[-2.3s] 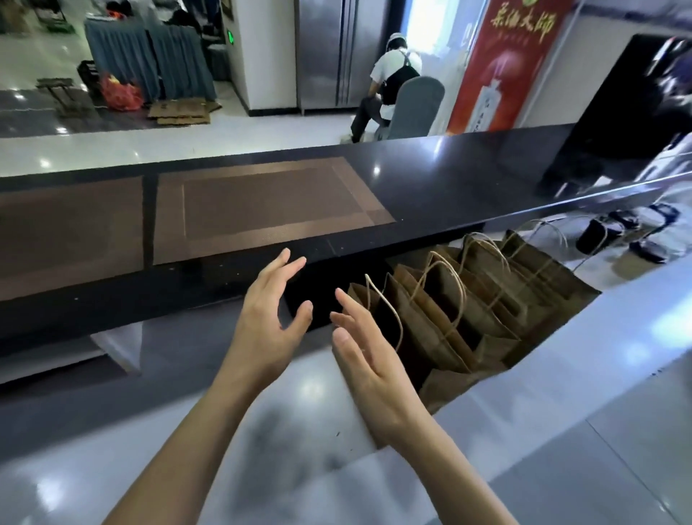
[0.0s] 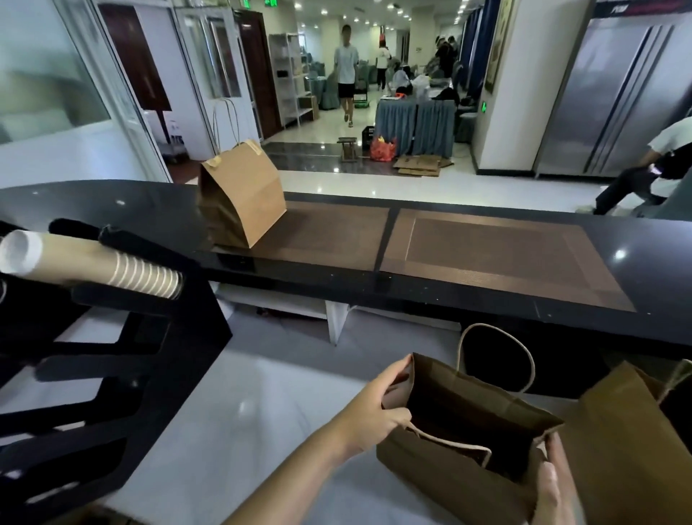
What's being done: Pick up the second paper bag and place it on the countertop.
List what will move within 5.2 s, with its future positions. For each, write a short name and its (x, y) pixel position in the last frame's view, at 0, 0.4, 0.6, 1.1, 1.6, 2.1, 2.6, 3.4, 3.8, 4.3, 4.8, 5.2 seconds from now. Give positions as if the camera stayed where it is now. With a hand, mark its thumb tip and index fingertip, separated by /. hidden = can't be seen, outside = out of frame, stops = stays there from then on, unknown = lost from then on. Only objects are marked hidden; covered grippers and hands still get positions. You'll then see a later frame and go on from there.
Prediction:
brown paper bag with handles: hidden hidden hidden hidden (352, 512) outside outside hidden hidden outside hidden hidden

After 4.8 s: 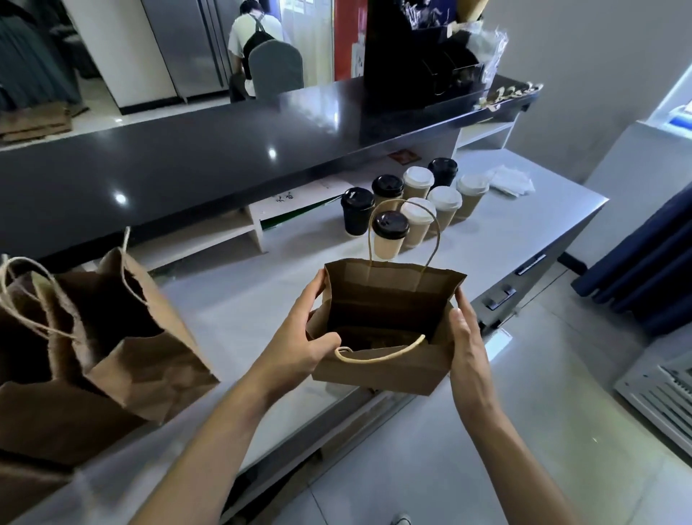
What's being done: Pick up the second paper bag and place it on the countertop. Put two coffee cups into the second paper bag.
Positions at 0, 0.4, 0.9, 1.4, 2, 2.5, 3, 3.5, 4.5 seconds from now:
brown paper bag with handles: (385, 328) (480, 297) (513, 262) (500, 225) (503, 204) (512, 200) stops
tan coffee cup with white lid: (469, 196) (469, 196) (469, 196) (469, 196) (469, 196) (469, 196) (469, 196) (466, 188) (538, 116)
left hand: (345, 333)/(332, 265) (450, 302)/(429, 241) (485, 273)/(467, 217) (491, 233)/(459, 195) (500, 218)/(462, 185) (494, 219)/(471, 184) (482, 200)/(485, 183) (525, 197)/(493, 189) (531, 204)/(482, 167)
right hand: (463, 304)/(464, 281) (558, 274)/(545, 255) (576, 240)/(567, 227) (547, 201)/(534, 192) (541, 179)/(523, 170) (547, 171)/(523, 166) (529, 160)/(514, 157) (481, 192)/(468, 172) (564, 108)/(543, 90)

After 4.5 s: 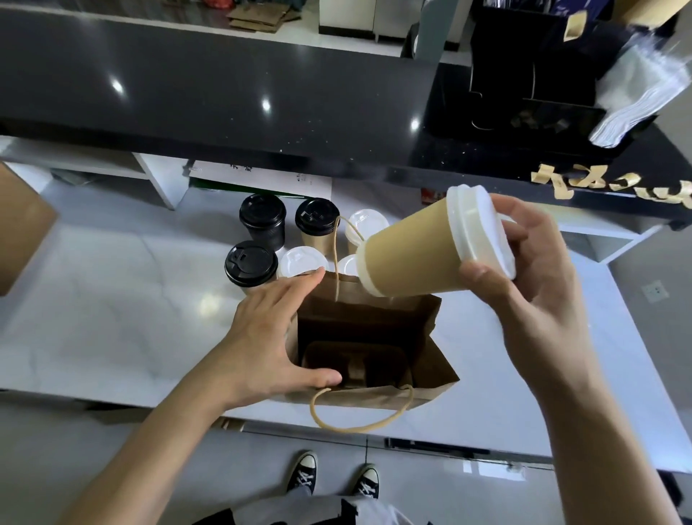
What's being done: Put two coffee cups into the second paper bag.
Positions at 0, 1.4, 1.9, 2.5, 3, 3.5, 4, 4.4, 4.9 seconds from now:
brown paper bag with handles: (362, 346) (361, 342) (360, 343) (359, 348) (370, 355) (372, 350) stops
tan coffee cup with white lid: (432, 247) (321, 353) (315, 360) (319, 360) (329, 365) stops
black ribbed coffee cup with black lid: (415, 243) (415, 243) (415, 243) (415, 243) (415, 243) (415, 244) (412, 243) (432, 245) (462, 226)
left hand: (339, 383)/(328, 270) (335, 391)/(316, 269) (335, 393)/(317, 272) (340, 391)/(320, 273) (342, 395)/(325, 282) (345, 396)/(329, 284) (337, 381)/(333, 290) (340, 376)/(339, 287) (352, 386)/(343, 281)
right hand: (468, 266)/(485, 203) (322, 377)/(312, 323) (326, 376)/(309, 324) (337, 357)/(331, 315) (429, 268)/(423, 268) (420, 243)/(432, 220) (399, 252)/(426, 216) (419, 255)/(452, 228) (487, 245)/(506, 191)

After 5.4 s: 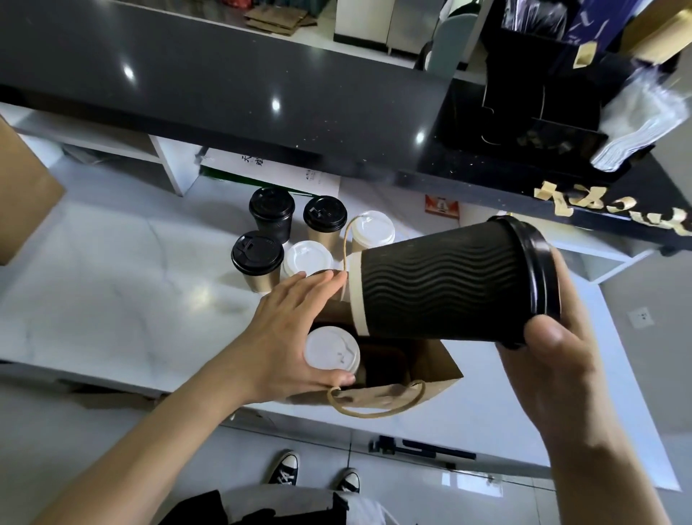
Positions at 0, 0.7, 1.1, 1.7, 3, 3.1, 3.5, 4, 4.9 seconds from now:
brown paper bag with handles: (376, 363) (361, 348) (365, 342) (369, 341) (376, 350) (379, 349) (405, 364) (471, 349) (516, 327)
black ribbed coffee cup with black lid: (454, 284) (400, 318) (396, 339) (384, 352) (432, 370) stops
left hand: (352, 382)/(347, 275) (349, 387)/(345, 273) (353, 385)/(348, 275) (354, 386)/(350, 276) (354, 396)/(357, 286) (357, 396)/(362, 287) (384, 404)/(396, 298) (453, 389)/(460, 289) (497, 333)/(492, 275)
right hand: (499, 310)/(479, 242) (381, 347)/(408, 294) (388, 372)/(391, 302) (393, 363)/(388, 316) (426, 333)/(422, 317) (443, 339)/(437, 325) (482, 360)/(473, 343) (546, 345)/(535, 337) (578, 324)/(569, 317)

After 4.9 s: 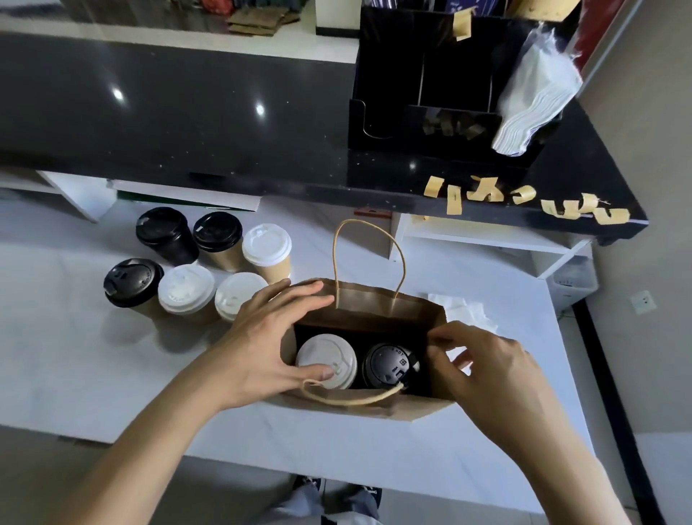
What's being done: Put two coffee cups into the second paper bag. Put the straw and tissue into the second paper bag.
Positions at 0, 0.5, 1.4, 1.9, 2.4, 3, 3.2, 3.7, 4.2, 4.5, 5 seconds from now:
plastic-wrapped dark straws: hidden hidden hidden hidden hidden outside outside (387, 1) (405, 158) (398, 200) (439, 205)
left hand: (330, 367)/(335, 297) (334, 275)/(346, 246) outside outside outside outside outside outside (370, 117)/(365, 115) (366, 162)/(362, 145) (331, 318)/(330, 310)
right hand: (433, 349)/(428, 340) (447, 279)/(441, 274) (422, 19)/(418, 24) outside outside outside outside (379, 0)/outside (399, 164)/(395, 151) (396, 200)/(392, 188) (436, 229)/(447, 214)

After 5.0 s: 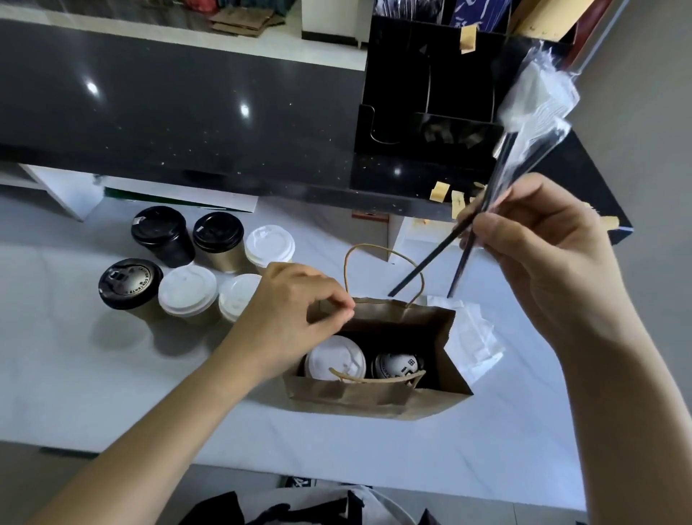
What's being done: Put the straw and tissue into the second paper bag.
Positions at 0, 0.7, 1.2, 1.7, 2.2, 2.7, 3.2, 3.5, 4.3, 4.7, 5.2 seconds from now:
brown paper bag with handles: (376, 363) (369, 358) (371, 354) (362, 356) (363, 360) (361, 360) (356, 360) (357, 360) (365, 357) stops
plastic-wrapped dark straws: (480, 208) (367, 316) hidden hidden hidden hidden hidden hidden hidden hidden hidden
white tissue: (472, 340) (472, 340) (472, 340) (472, 340) (472, 340) (460, 330) (455, 333) (449, 340) (472, 269) (361, 325) (363, 345)
left hand: (349, 318)/(349, 311) (354, 369)/(348, 281) (350, 371)/(345, 274) (348, 351)/(345, 277) (332, 358)/(341, 290) (333, 360)/(345, 291) (332, 358)/(346, 291) (332, 358)/(346, 292) (341, 367)/(345, 285) (347, 371)/(343, 280) (347, 361)/(342, 281)
right hand: (478, 231)/(486, 216) (371, 323)/(366, 311) (374, 318)/(364, 316) (381, 312)/(370, 312) (482, 305)/(472, 304) (447, 358)/(451, 348) (448, 360)/(452, 357) (470, 346)/(463, 339) (484, 277)/(487, 271) (383, 347)/(366, 343) (352, 372)/(347, 349)

